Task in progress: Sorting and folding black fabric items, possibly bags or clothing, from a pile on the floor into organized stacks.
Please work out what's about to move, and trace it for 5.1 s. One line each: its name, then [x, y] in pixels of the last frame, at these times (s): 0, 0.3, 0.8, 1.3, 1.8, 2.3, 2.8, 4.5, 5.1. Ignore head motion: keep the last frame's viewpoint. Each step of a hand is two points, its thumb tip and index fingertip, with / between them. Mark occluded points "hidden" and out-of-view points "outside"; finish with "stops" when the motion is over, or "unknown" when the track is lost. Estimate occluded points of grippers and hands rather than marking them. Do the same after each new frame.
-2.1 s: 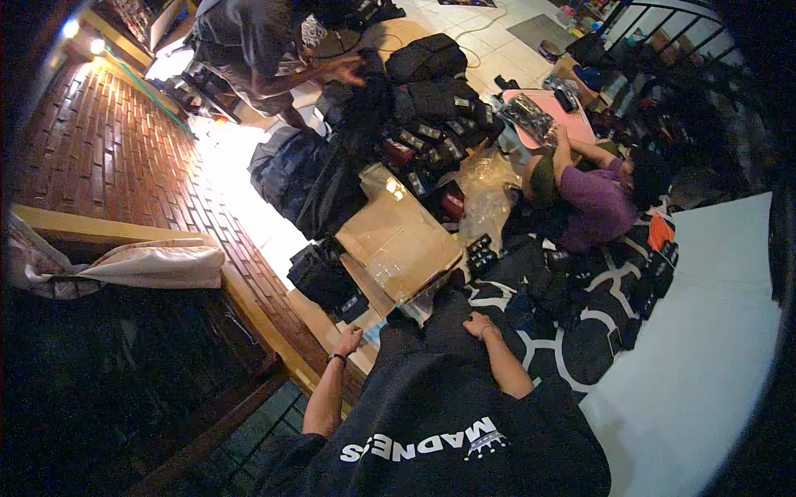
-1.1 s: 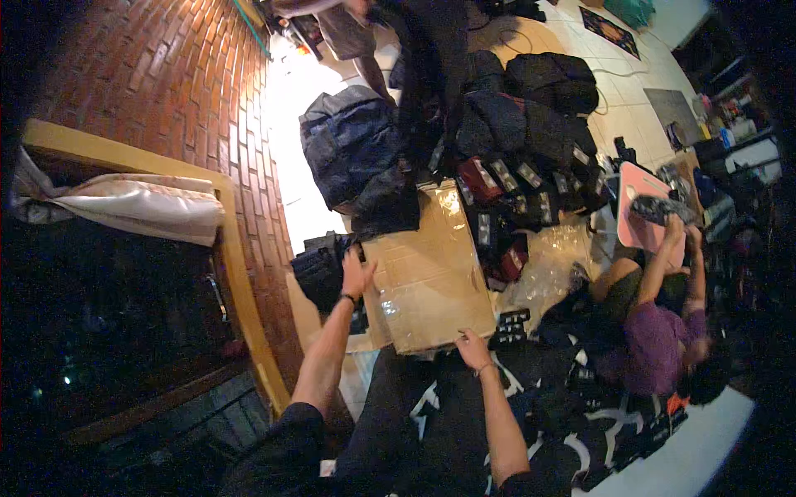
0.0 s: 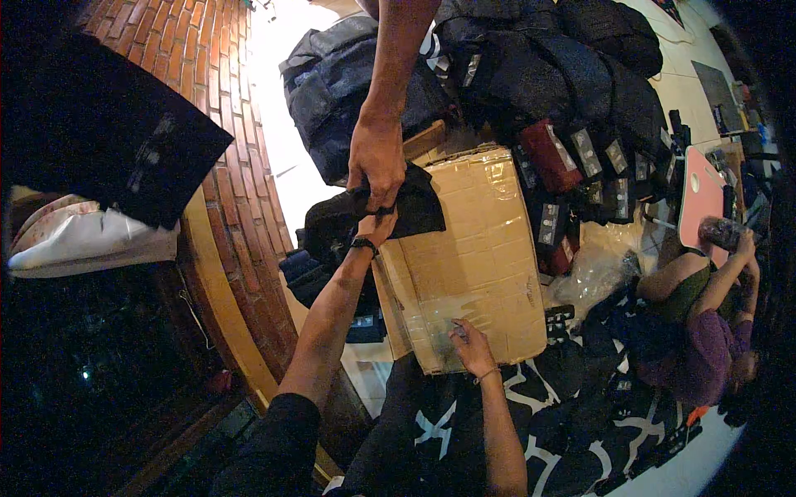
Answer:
black fabric piece with grey label: [379, 209] [423, 211] [410, 231] [440, 218] [442, 217] [441, 219] [442, 220] [439, 210] [368, 144]
left hand: [406, 227]/[412, 218] [435, 232]/[434, 215] [424, 241]/[419, 222] [441, 236]/[442, 217] [429, 251]/[426, 229] [428, 253]/[425, 232] [429, 254]/[427, 231] [407, 237]/[408, 217] [327, 142]/[330, 131]
right hand: [467, 342]/[472, 329] [479, 348]/[484, 336] [441, 287]/[434, 251] [466, 166]/[474, 155] [454, 192]/[463, 177] [454, 194]/[460, 187] [459, 192]/[463, 191] [517, 354]/[545, 345] [486, 398]/[499, 391]

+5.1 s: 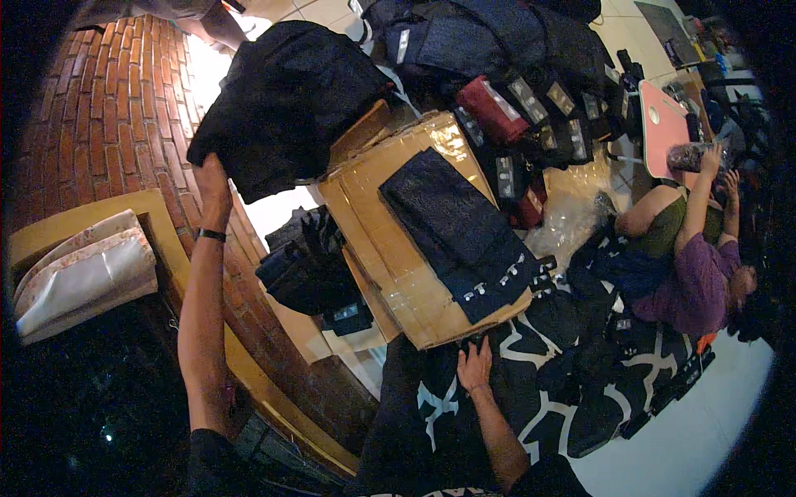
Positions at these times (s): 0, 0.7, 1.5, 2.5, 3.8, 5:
black fabric piece with grey label: [255, 137] [280, 197] [365, 279] [316, 311] [333, 323] [296, 461]
left hand: [213, 150]/[214, 138] [258, 227]/[244, 197] [383, 352]/[374, 324] [255, 322]/[270, 303] [331, 374]/[317, 350] [231, 485]/[239, 459]
right hand: [463, 352]/[474, 341] [443, 356]/[449, 347] [397, 273]/[386, 279] [378, 280]/[376, 298] [368, 317]/[340, 324] [369, 471]/[377, 416]

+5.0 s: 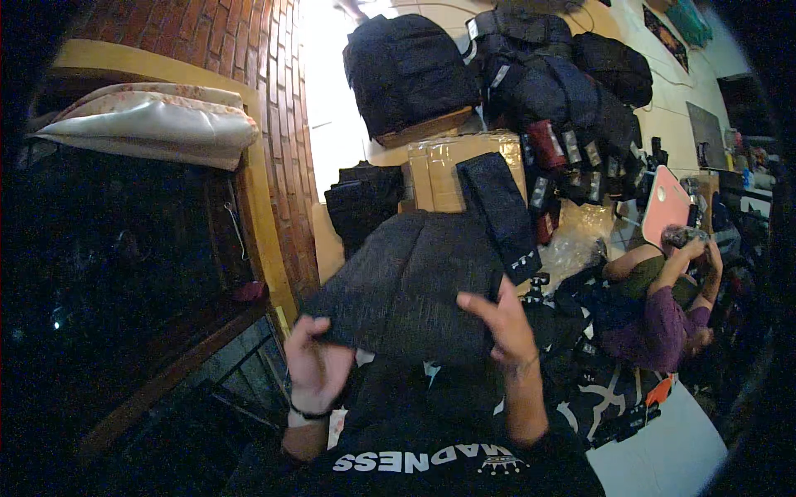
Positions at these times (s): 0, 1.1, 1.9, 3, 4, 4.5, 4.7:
black fabric piece with grey label: [410, 286] [469, 216] [457, 224] [418, 236] [405, 226] [415, 238] [406, 243]
left hand: [323, 312]/[344, 286] [427, 278]/[438, 273] [431, 307]/[431, 308] [386, 315]/[393, 311] [344, 324]/[356, 315] [362, 326]/[371, 320] [365, 325]/[373, 319]
right hand: [466, 297]/[470, 267] [509, 241]/[507, 220] [482, 299]/[486, 286] [447, 290]/[457, 284] [443, 194]/[455, 186] [385, 195]/[392, 185] [406, 187]/[410, 184]

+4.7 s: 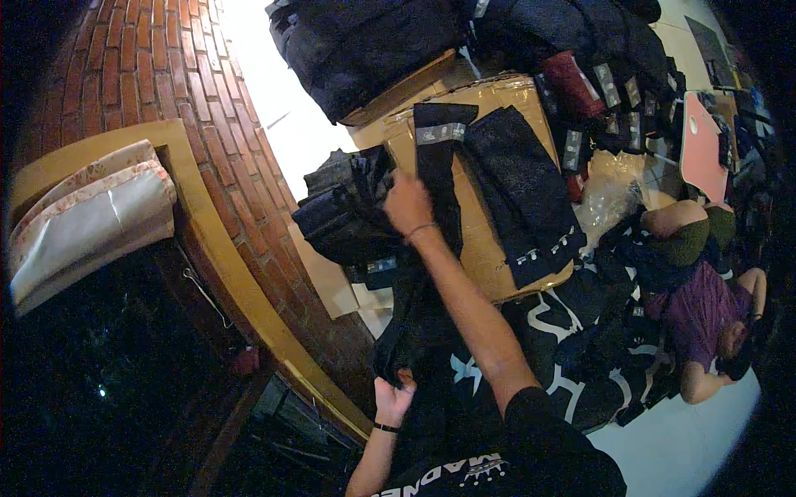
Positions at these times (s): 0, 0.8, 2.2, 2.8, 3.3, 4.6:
black fabric piece with grey label: [413, 261] [422, 293] [361, 381] [616, 230] [489, 212] [598, 90]
navy fabric bundle with white logos: [520, 195] [520, 195] [570, 304] [626, 363] [622, 351] [660, 354]
left hand: [387, 367]/[395, 359] [398, 387]/[394, 375] [311, 452]/[321, 455] [542, 476]/[597, 455] [469, 325]/[474, 315] [678, 330]/[685, 223]
right hand: [394, 187]/[399, 179] [519, 191]/[519, 194] [574, 316]/[567, 284] [620, 388]/[624, 344] [619, 378]/[621, 338] [662, 380]/[663, 331]

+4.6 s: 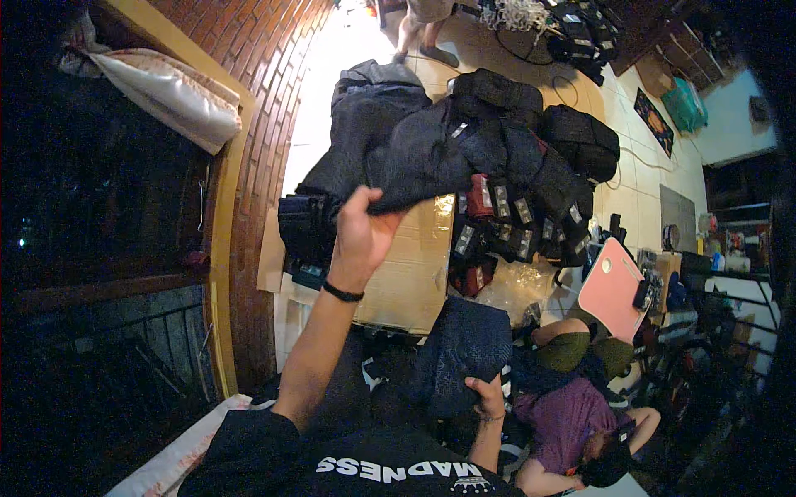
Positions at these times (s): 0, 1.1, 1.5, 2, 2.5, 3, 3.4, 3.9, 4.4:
black fabric piece with grey label: [398, 155] [420, 244] stops
navy fabric bundle with white logos: [463, 354] [456, 351] [434, 330] [395, 311] [429, 314] [444, 306] [416, 297] [360, 248] [337, 223]
navy patterned fabric piece with white logos: hidden hidden hidden hidden hidden hidden [452, 323] [459, 332] [442, 343]
left hand: [373, 191]/[388, 174] [395, 312]/[411, 321] [407, 313]/[419, 316] [378, 302]/[390, 299] [401, 317]/[411, 307] [429, 335]/[434, 310] [417, 340]/[410, 303] [327, 232]/[350, 227] [297, 210]/[322, 203]
right hand: [467, 383]/[476, 351] [453, 380]/[464, 350] [434, 356]/[440, 336] [425, 383]/[439, 345] [456, 345]/[476, 319] [448, 334]/[454, 317] [455, 337]/[449, 325] [485, 368]/[476, 347] [446, 382]/[450, 362]

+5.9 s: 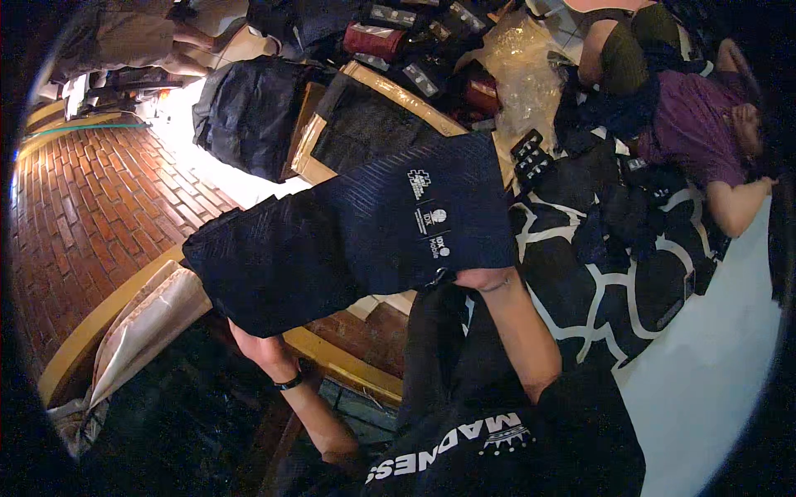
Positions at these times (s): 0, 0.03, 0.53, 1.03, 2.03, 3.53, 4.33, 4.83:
black fabric piece with grey label: [369, 128] [369, 128] [369, 128] [369, 128] [369, 128] [369, 128] [356, 143] [358, 143]
navy fabric bundle with white logos: [261, 267] [266, 264] [273, 255] [337, 234] [591, 249] hidden hidden hidden
navy patterned fabric piece with white logos: [404, 217] [414, 215] [418, 218] [395, 214] [591, 249] hidden hidden hidden
left hand: [228, 309]/[232, 284] [231, 307]/[236, 282] [235, 297]/[242, 273] [230, 299]/[236, 269] [495, 223]/[499, 219] [433, 258]/[435, 263] [489, 181]/[473, 191] [502, 189]/[488, 194]
right hand: [491, 210]/[442, 199] [492, 208]/[442, 197] [486, 223]/[447, 201] [491, 184]/[468, 167] [597, 261]/[591, 250] [495, 187]/[498, 182] [357, 89]/[357, 79] [361, 83]/[357, 76]

